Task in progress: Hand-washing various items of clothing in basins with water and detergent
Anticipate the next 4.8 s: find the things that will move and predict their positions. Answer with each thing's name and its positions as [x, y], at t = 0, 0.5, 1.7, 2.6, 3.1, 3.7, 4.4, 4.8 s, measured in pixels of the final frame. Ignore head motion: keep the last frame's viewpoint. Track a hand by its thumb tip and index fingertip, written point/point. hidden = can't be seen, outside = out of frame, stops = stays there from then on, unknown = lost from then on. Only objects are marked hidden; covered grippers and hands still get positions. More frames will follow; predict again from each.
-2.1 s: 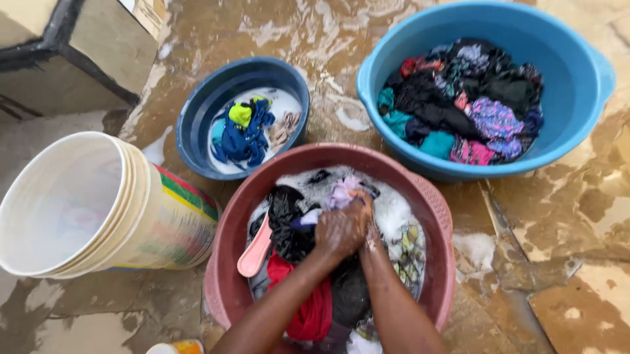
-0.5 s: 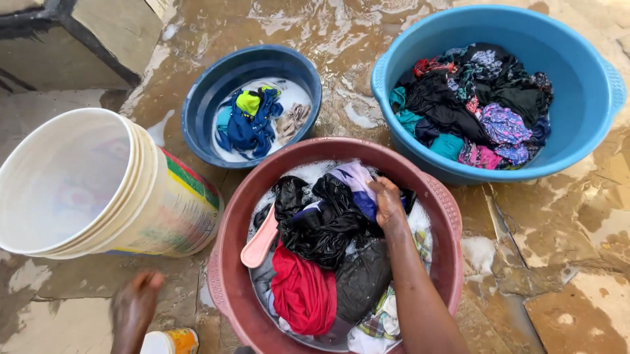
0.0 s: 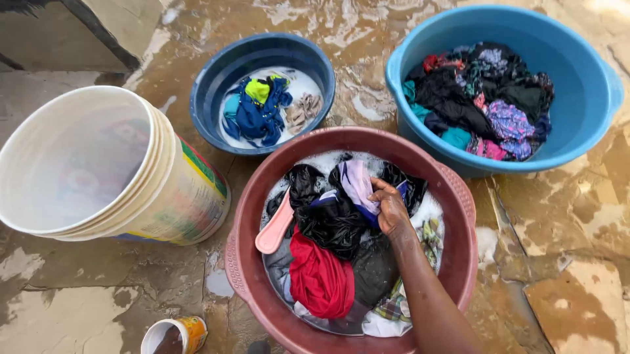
pink scrub brush: [276, 224] [276, 224] [269, 218] [331, 152] [367, 186] [354, 162] [380, 211] [292, 189]
black and purple shorts with white mesh lining: [335, 208] [334, 206] [328, 202] [333, 208] [317, 204] [315, 197] [329, 200] [349, 203]
right hand: [368, 199]/[364, 178] [373, 175]/[362, 180] [362, 172]/[353, 174] [351, 195]/[347, 193] [360, 173]/[351, 189] [375, 176]/[365, 184] [378, 164]/[366, 163] [400, 161]/[408, 161]

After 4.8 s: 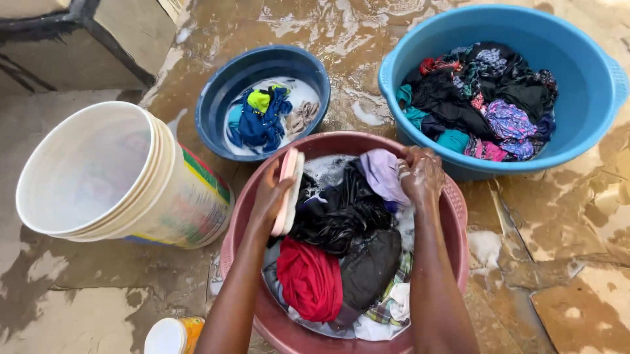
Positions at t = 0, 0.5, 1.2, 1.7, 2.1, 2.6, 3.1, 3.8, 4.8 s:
pink scrub brush: [288, 191] [275, 166] [334, 187] [315, 189] [363, 190] [344, 186] [356, 187] [312, 194] [317, 200]
black and purple shorts with white mesh lining: [346, 205] [344, 200] [320, 199] [358, 189] [382, 210] [381, 208] [385, 209] [354, 208] [360, 205]
left hand: [292, 179]/[278, 159] [290, 166]/[274, 127] [343, 196]/[345, 199] [325, 186]/[313, 162] [376, 191]/[374, 176] [358, 188]/[355, 174] [370, 181]/[346, 174] [321, 192]/[308, 169] [343, 193]/[345, 185]
right hand: [396, 162]/[404, 162] [387, 163]/[381, 165] [369, 191]/[371, 194] [398, 189]/[396, 184] [423, 216]/[417, 212] [436, 205]/[429, 207] [444, 200]/[442, 191] [379, 189]/[393, 180] [366, 181]/[369, 179]

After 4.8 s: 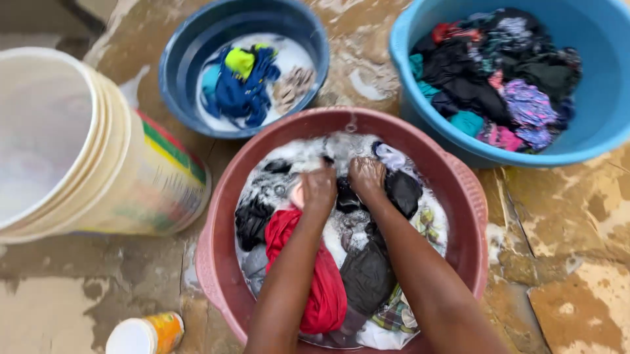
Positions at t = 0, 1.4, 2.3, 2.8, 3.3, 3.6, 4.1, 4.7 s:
pink scrub brush: [299, 194] [273, 186] [214, 237] stops
black and purple shorts with white mesh lining: [345, 195] [380, 191] [337, 180] [349, 113] [314, 173] [309, 168] [314, 189] [304, 192]
left hand: [326, 181]/[328, 172] [291, 171]/[285, 163] [321, 181]/[318, 182] [269, 94]/[260, 85] [280, 168]/[285, 168] [274, 164]/[274, 153] [273, 137]/[272, 148] [325, 185]/[314, 189]
right hand: [352, 169]/[355, 166] [484, 170]/[481, 177] [343, 173]/[345, 167] outside [347, 145]/[345, 139] [333, 203]/[327, 180] [324, 231]/[325, 234] [367, 174]/[367, 179]

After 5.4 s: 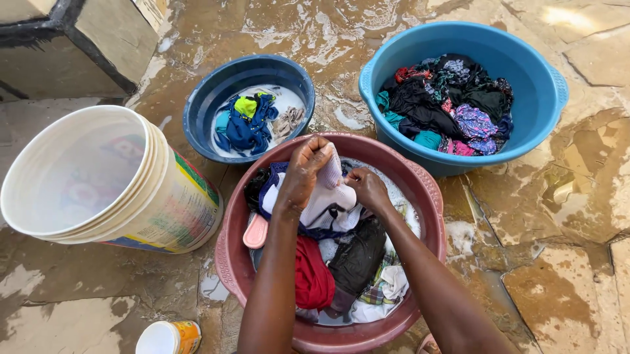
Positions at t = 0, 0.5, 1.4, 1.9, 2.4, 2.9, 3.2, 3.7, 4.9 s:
left hand: [333, 149]/[335, 155] [310, 135]/[306, 145] unknown
right hand: [346, 181]/[347, 183] [325, 162]/[318, 154] [357, 193]/[351, 183] [350, 187]/[350, 186] [343, 187]/[345, 187] [350, 190]/[347, 184] [354, 168]/[348, 170] [355, 166]/[350, 173] [338, 178]/[335, 185]

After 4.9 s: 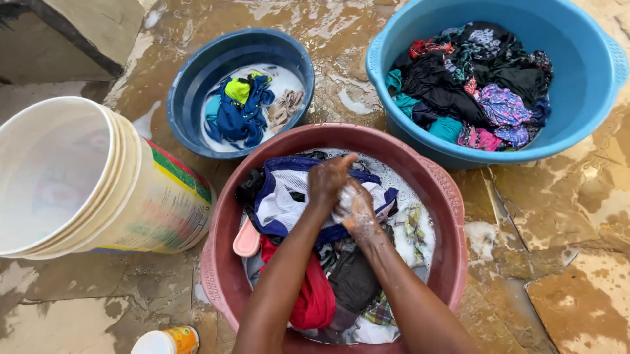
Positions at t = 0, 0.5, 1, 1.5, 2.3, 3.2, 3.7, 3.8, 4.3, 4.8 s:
black and purple shorts with white mesh lining: [300, 199] [303, 198] [306, 195] [310, 190] [319, 192] [317, 195] [314, 199] [309, 194] [307, 194] [319, 191]
left hand: [368, 166]/[373, 173] [339, 144]/[338, 161] [355, 205]/[350, 180] [408, 224]/[393, 230] [343, 193]/[344, 166] [346, 179]/[355, 173] [387, 192]/[371, 193] [376, 190]/[366, 193] [406, 191]/[377, 199] [330, 206]/[327, 189]
right hand: [341, 172]/[338, 179] [347, 166]/[341, 171] [390, 153]/[385, 164] [363, 165]/[352, 178] [364, 173]/[361, 165] [396, 147]/[387, 160] [375, 155]/[369, 173] [372, 151]/[366, 169] [365, 158]/[359, 170] [345, 182]/[352, 171]

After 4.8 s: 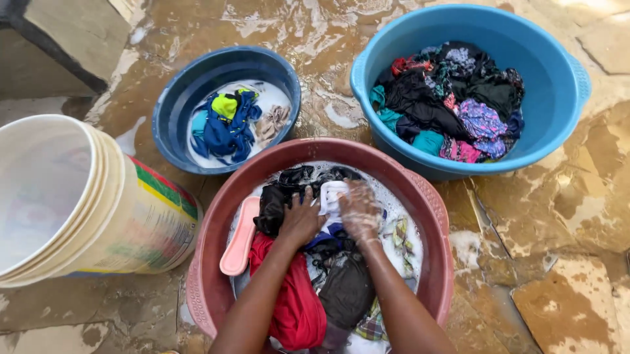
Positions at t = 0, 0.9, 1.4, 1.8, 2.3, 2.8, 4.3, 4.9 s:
pink scrub brush: [240, 236] [240, 236] [240, 236] [240, 236] [240, 236] [240, 236] [240, 236] [240, 223]
black and purple shorts with white mesh lining: [313, 204] [311, 192] [316, 178] [332, 207] [332, 218] [330, 215] [329, 215] [323, 219]
left hand: [325, 218]/[320, 201] [322, 197]/[317, 189] [320, 107]/[314, 107] [341, 228]/[337, 209] [315, 188]/[310, 197] [303, 176]/[309, 176] [281, 184]/[282, 171] [261, 215]/[238, 209]
right hand: [338, 194]/[345, 183] [348, 206]/[356, 193] [333, 179]/[332, 173] [388, 186]/[371, 178] [343, 201]/[343, 201] [324, 189]/[312, 200] [359, 185]/[360, 175] [341, 187]/[351, 179]

